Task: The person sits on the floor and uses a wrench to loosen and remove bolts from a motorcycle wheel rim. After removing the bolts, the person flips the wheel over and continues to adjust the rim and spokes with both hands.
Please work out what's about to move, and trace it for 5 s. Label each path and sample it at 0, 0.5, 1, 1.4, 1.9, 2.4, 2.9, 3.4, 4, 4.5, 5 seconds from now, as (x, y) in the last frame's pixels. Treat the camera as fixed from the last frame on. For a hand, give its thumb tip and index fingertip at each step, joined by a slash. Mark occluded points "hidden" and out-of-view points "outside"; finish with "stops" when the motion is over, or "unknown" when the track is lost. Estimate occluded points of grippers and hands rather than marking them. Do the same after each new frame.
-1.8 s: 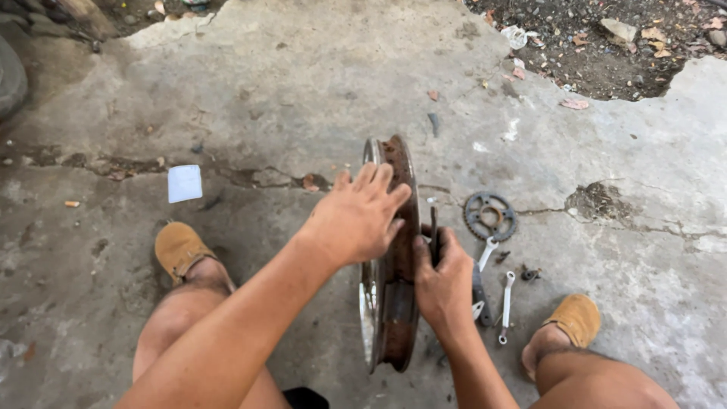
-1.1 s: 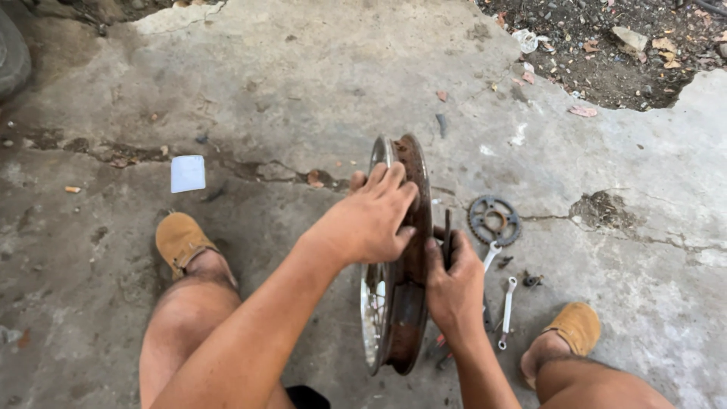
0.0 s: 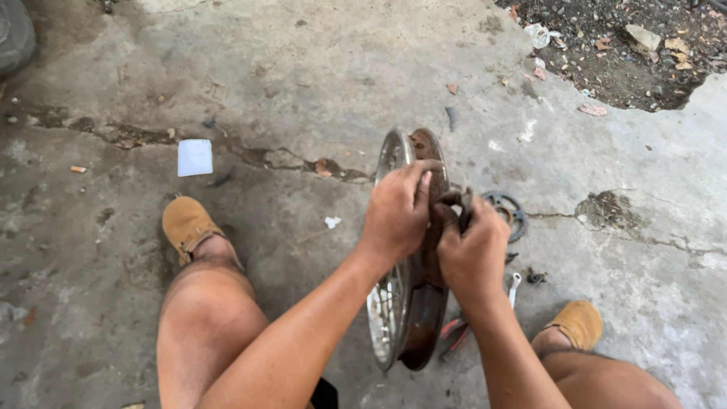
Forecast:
rusty spoked motorcycle wheel rim: (408, 250) (411, 250) (409, 254) (408, 257) (405, 277) (411, 275) (414, 268) stops
dark open-ended wrench: (465, 218) (484, 231) (463, 234) (463, 239) (459, 255) (457, 251) (459, 254) (443, 260) (445, 256) (450, 252) (456, 248)
left hand: (427, 177)/(439, 169) (428, 180)/(442, 175) (409, 179)/(415, 197) (411, 180)/(413, 192) (393, 217)/(399, 235) (423, 225)/(400, 259) (429, 217)/(408, 245) (412, 210)/(390, 241) (415, 202)/(395, 242) (417, 204)/(404, 240) (416, 208)/(399, 243)
right hand: (438, 210)/(446, 206) (481, 196)/(470, 203) (436, 210)/(438, 218) (453, 206)/(444, 212) (438, 240)/(434, 239) (413, 248)/(427, 247) (457, 259)/(448, 250) (432, 264)/(419, 248) (422, 249)/(422, 264) (420, 249)/(419, 258) (434, 254)/(431, 259)

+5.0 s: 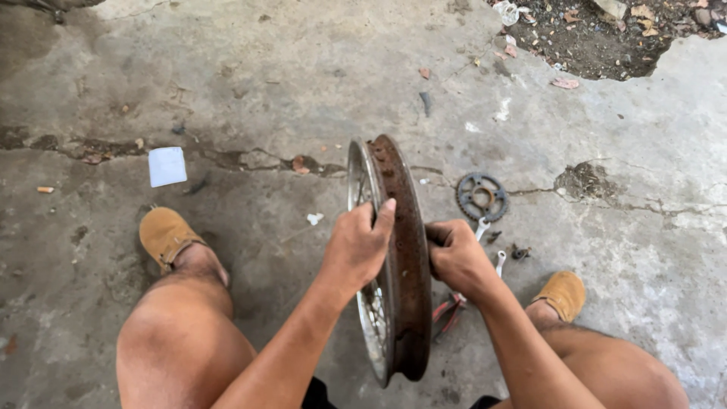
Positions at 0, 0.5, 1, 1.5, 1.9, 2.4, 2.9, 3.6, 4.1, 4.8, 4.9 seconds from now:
rusty spoked motorcycle wheel rim: (392, 260) (395, 262) (385, 260) (386, 260) (386, 258) (387, 258) (383, 263) (380, 265) (387, 260) (374, 255) (373, 255)
dark open-ended wrench: (435, 239) (441, 236) (429, 245) (430, 240) (429, 236) (429, 237) hidden hidden (444, 225) (434, 231) (433, 231)
left hand: (391, 203)/(377, 238) (391, 209)/(380, 243) (400, 198)/(366, 191) (425, 248)/(369, 179) (420, 253)/(368, 179) (420, 255)/(368, 180) (403, 206)/(380, 184) (418, 232)/(426, 210) (440, 237)/(452, 214) (447, 250)/(428, 193) (447, 247)/(425, 198)
right hand: (414, 246)/(412, 251) (435, 248)/(420, 254) (413, 252)/(405, 262) (417, 249)/(412, 256) (426, 245)/(411, 249) (425, 239)/(419, 249) (409, 252)/(398, 258) (403, 253)/(387, 249) (453, 228)/(438, 226) (448, 228)/(423, 219) (452, 229)/(427, 217)

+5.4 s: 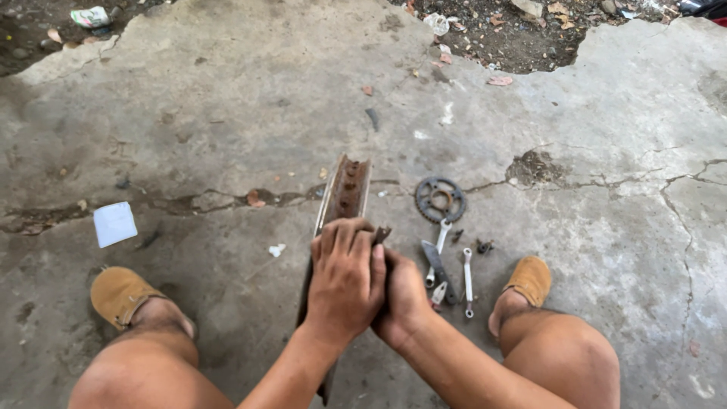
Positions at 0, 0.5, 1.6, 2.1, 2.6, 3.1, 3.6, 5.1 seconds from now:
rusty spoked motorcycle wheel rim: (335, 276) (331, 267) (322, 255) (317, 256) (316, 264) (327, 264) (294, 257) (273, 266)
dark open-ended wrench: (378, 242) (386, 251) (369, 249) (366, 257) (388, 278) (406, 281) (409, 274) (417, 275)
left hand: (382, 253)/(378, 238) (397, 249)/(380, 248) (379, 247)/(365, 245) (379, 259)/(361, 254) (408, 278)/(391, 274) (418, 266)/(410, 246) (409, 269)/(399, 272) (397, 278)/(390, 283)
right hand: (379, 248)/(355, 249) (376, 253)/(367, 243) (370, 250)/(359, 244) (372, 263)/(368, 242) (374, 286)/(369, 265) (392, 286)/(386, 279) (405, 279)/(401, 269) (404, 274)/(415, 269)

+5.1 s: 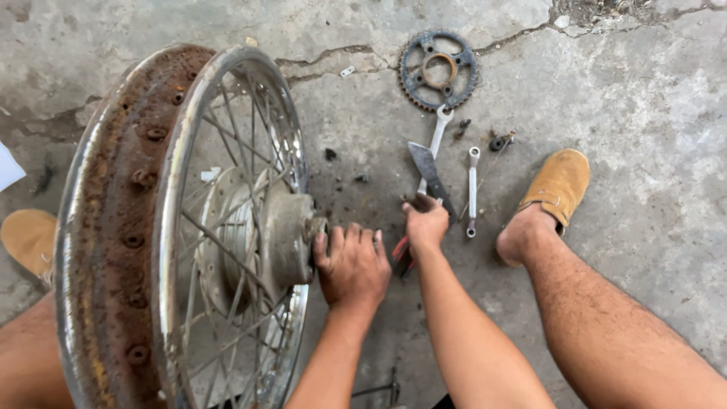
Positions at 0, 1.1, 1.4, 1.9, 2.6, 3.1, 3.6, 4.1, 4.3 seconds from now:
rusty spoked motorcycle wheel rim: (195, 239) (247, 298) (259, 295) (287, 276) (275, 332) (252, 281) (248, 273) (242, 272) (224, 293)
dark open-ended wrench: (420, 206) (333, 221) (300, 201) (324, 197) (338, 242) (325, 239) (300, 230) (302, 221) (328, 246)
left hand: (378, 233)/(370, 239) (324, 268)/(338, 273) (358, 281)/(354, 253) outside (242, 258)/(259, 245) (225, 281)/(231, 234) (208, 269)/(197, 226) (202, 254)/(230, 268) (204, 259)/(225, 275)
right hand: (403, 206)/(418, 196) (299, 234)/(310, 230) (274, 203)/(272, 220) (302, 214)/(298, 210) (286, 243)/(298, 242) (270, 242)/(286, 240) (258, 236)/(267, 237) (295, 223)/(299, 207) (305, 260)/(298, 241)

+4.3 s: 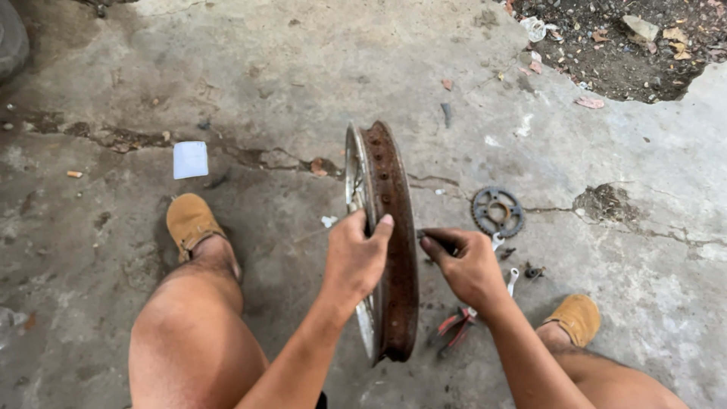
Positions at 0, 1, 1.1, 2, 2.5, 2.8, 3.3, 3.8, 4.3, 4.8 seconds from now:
dark open-ended wrench: (441, 241) (445, 244) (444, 236) (443, 234) (432, 267) (436, 236) (430, 257) (437, 224) (432, 244) (427, 252)
left hand: (389, 215)/(381, 235) (390, 222)/(387, 234) (390, 222)/(386, 235) (398, 238)/(396, 229) (395, 232)/(393, 224) (395, 233)/(391, 229) (391, 230)/(395, 215) (399, 230)/(386, 228) (397, 227)/(384, 228) (391, 228)/(390, 223)
right hand: (423, 246)/(419, 234) (428, 252)/(419, 242) (426, 250)/(420, 240) (430, 233)/(423, 226) (416, 272)/(408, 257) (425, 237)/(418, 227) (412, 261)/(409, 245) (423, 226)/(420, 217) (422, 255)/(411, 249) (413, 254)/(408, 242)

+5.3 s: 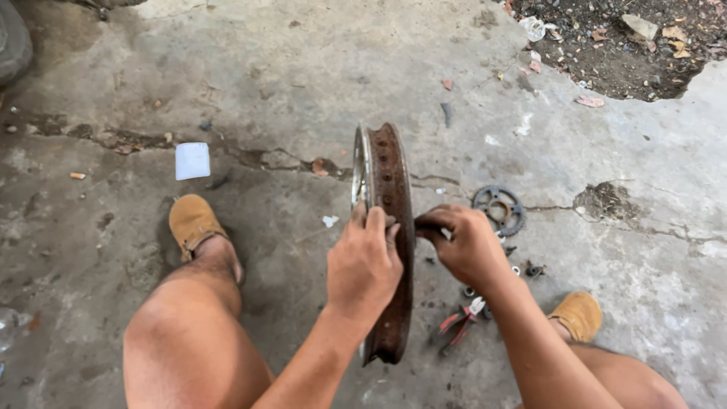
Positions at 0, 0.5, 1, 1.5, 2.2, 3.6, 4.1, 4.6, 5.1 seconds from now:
rusty spoked motorcycle wheel rim: (383, 243) (384, 246) (384, 244) (385, 242) (385, 241) (375, 238) (356, 239) (359, 234) (315, 247)
dark open-ended wrench: (435, 231) (429, 246) (433, 228) (423, 251) (425, 249) hidden hidden hidden (378, 272)
left hand: (397, 229)/(390, 229) (395, 228)/(387, 229) (398, 228)/(388, 230) (396, 225)/(385, 228) (394, 228)/(390, 221) (422, 228)/(394, 189) (417, 229)/(404, 227) (413, 236)/(408, 212) (354, 219)/(341, 219)
right hand: (422, 234)/(416, 229) (417, 258)/(410, 248) (420, 236)/(412, 233) (402, 255)/(406, 249) (408, 252)/(408, 244) (411, 259)/(400, 263) (407, 254)/(401, 258) (381, 262)/(380, 266) (374, 273)/(377, 273)

